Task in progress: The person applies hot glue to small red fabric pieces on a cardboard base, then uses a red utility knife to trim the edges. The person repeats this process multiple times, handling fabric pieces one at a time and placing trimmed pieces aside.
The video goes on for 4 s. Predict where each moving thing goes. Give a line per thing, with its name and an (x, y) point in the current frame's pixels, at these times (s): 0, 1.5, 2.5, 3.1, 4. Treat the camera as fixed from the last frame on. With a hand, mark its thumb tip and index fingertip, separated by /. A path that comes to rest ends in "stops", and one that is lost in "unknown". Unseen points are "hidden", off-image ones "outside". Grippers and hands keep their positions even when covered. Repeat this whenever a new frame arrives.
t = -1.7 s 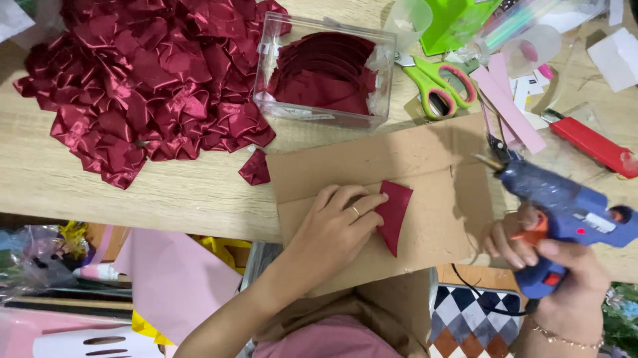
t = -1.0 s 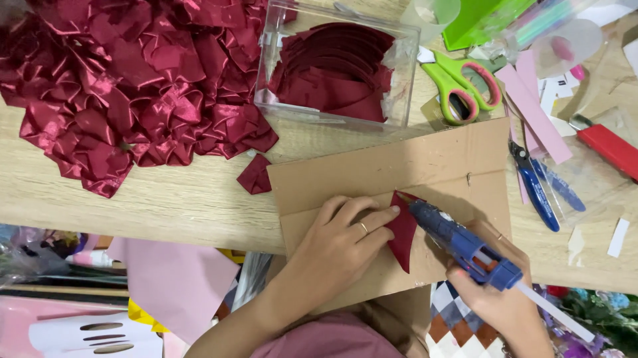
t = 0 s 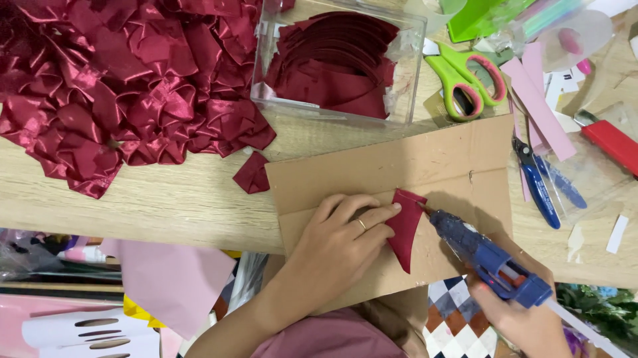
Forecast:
blue hot glue gun: (486, 259) (458, 311) (485, 318) (526, 309) (507, 152)
left hand: (380, 230)/(385, 236) (380, 230)/(394, 223) (379, 227)/(393, 223) (380, 234)/(394, 223) (382, 245)/(393, 244)
right hand: (473, 280)/(471, 253) (454, 320)/(437, 322) (467, 322)/(472, 325) (512, 337)/(512, 306) (503, 193)/(513, 191)

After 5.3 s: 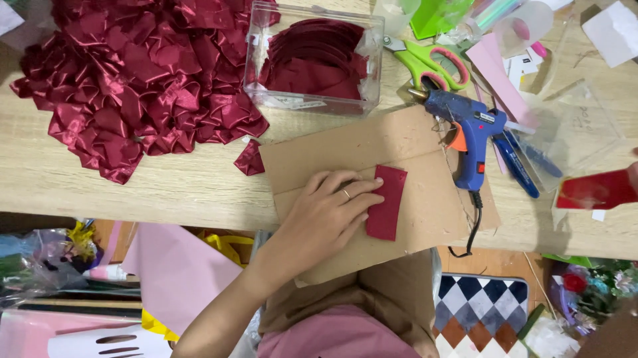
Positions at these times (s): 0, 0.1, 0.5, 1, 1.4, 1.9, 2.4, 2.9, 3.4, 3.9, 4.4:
red utility knife: (582, 189) (582, 197) (478, 216) (496, 224) (508, 214) (499, 230) (510, 215) (485, 213) (470, 223) (511, 225) (510, 234)
dark red satin fabric piece: (386, 203) (386, 203) (386, 203) (386, 203) (386, 203) (390, 201) (389, 199) (392, 199) (391, 192) (398, 192) (391, 190)
left hand: (366, 212)/(379, 200) (366, 217)/(381, 200) (354, 226)/(381, 200) (371, 220)/(377, 208) (375, 218)/(375, 215) (367, 198)/(372, 207) (361, 201)/(372, 203) (365, 199)/(374, 201) (371, 206)/(379, 206) (378, 222)/(391, 212) (387, 214)/(385, 216)

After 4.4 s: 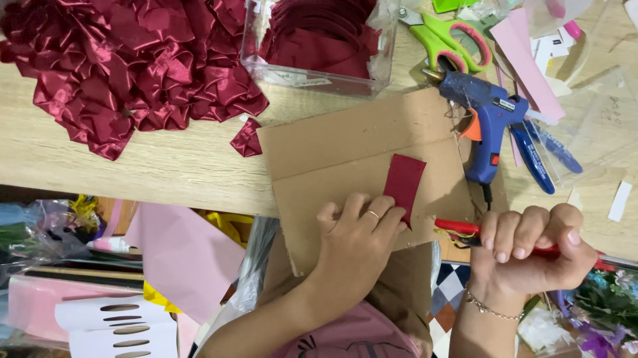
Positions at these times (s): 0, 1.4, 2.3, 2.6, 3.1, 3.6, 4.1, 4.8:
red utility knife: (528, 245) (480, 244) (521, 229) (484, 270) (465, 289) (462, 298) stops
dark red satin fabric piece: (403, 188) (403, 192) (408, 190) (405, 196) (401, 210) (398, 218) (402, 223) (403, 223)
left hand: (398, 215)/(396, 217) (388, 256)/(391, 228) (387, 239)/(396, 218) (387, 251)/(393, 221) (397, 214)/(396, 166) (392, 214)/(396, 182) (387, 204)/(396, 207) (391, 202)/(394, 204)
right hand: (564, 233)/(546, 240) (485, 226)/(481, 244) (537, 202)/(528, 231) (480, 252)/(479, 267) (461, 272)/(457, 285) (456, 284)/(456, 294) (454, 284)/(455, 296) (453, 287)/(453, 299)

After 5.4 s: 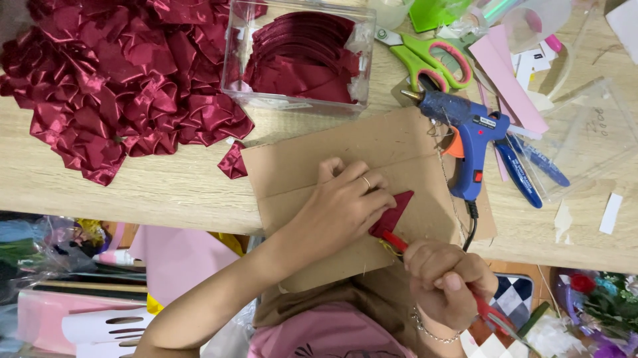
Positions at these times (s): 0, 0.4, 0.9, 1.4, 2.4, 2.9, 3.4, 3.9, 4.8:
red utility knife: (454, 284) (498, 276) (461, 253) (507, 270) (457, 272) (492, 263) (475, 243) (476, 247) (491, 250)
dark red satin fabric piece: (392, 215) (392, 219) (397, 222) (402, 209) (397, 214) (403, 219) stops
left hand: (385, 201)/(383, 206) (389, 206)/(386, 209) (390, 207)/(390, 205) (386, 179)/(402, 180) (389, 181)/(396, 195) (402, 202)/(402, 198) (396, 195)/(398, 195) (391, 188)/(400, 187) (400, 203)/(400, 194)
right hand: (446, 277)/(445, 287) (500, 265)/(496, 274) (454, 237)/(458, 257) (509, 251)/(505, 271) (455, 266)/(457, 276) (493, 260)/(493, 273) (461, 223)/(465, 243) (464, 224)/(463, 245) (481, 230)/(481, 248)

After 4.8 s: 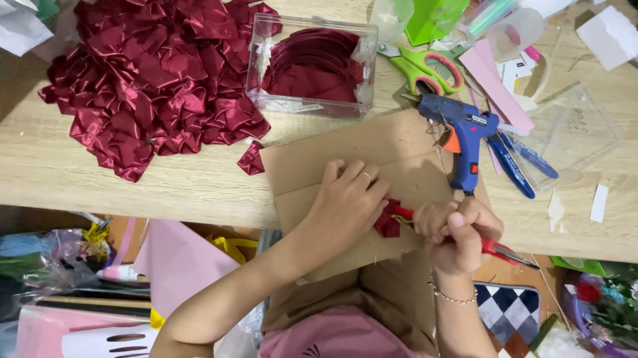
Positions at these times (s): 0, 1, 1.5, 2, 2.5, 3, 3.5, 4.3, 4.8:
red utility knife: (463, 237) (528, 270) (549, 246) (553, 265) (559, 276) (579, 290) (516, 261) (488, 245) (477, 238)
dark red satin fabric piece: (389, 220) (392, 227) outside outside stops
dark red satin fabric piece: hidden hidden hidden hidden (333, 38) (389, 190) (406, 218) (408, 224) (406, 210)
left hand: (383, 201)/(383, 192) (377, 211)/(380, 210) (128, 2)/(120, 3) (287, 47)/(284, 38) (310, 78)/(311, 93) (376, 212)/(382, 221) (386, 213)/(393, 182) (385, 211)/(389, 211) (387, 203)/(391, 202)
right hand: (453, 219)/(455, 236) (549, 246)/(537, 268) (599, 264)/(591, 274) (607, 275)/(600, 287) (617, 291)/(602, 306) outside/(625, 314) (517, 237)/(512, 261) (472, 226)/(469, 245) (473, 223)/(473, 241)

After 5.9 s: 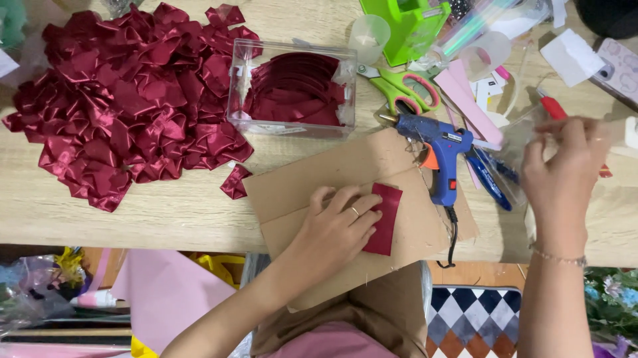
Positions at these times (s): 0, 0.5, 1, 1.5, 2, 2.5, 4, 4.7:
blue hot glue gun: (441, 142) (472, 138) (464, 221) (446, 227) (441, 229) (463, 232) (444, 286) (467, 290)
right hand: (547, 141)/(543, 133) (467, 170)/(492, 165) (456, 247)/(453, 227) (445, 255)/(445, 244) (449, 256)/(449, 246) (461, 261)/(459, 248) (453, 312)/(444, 298) (470, 317)/(471, 305)

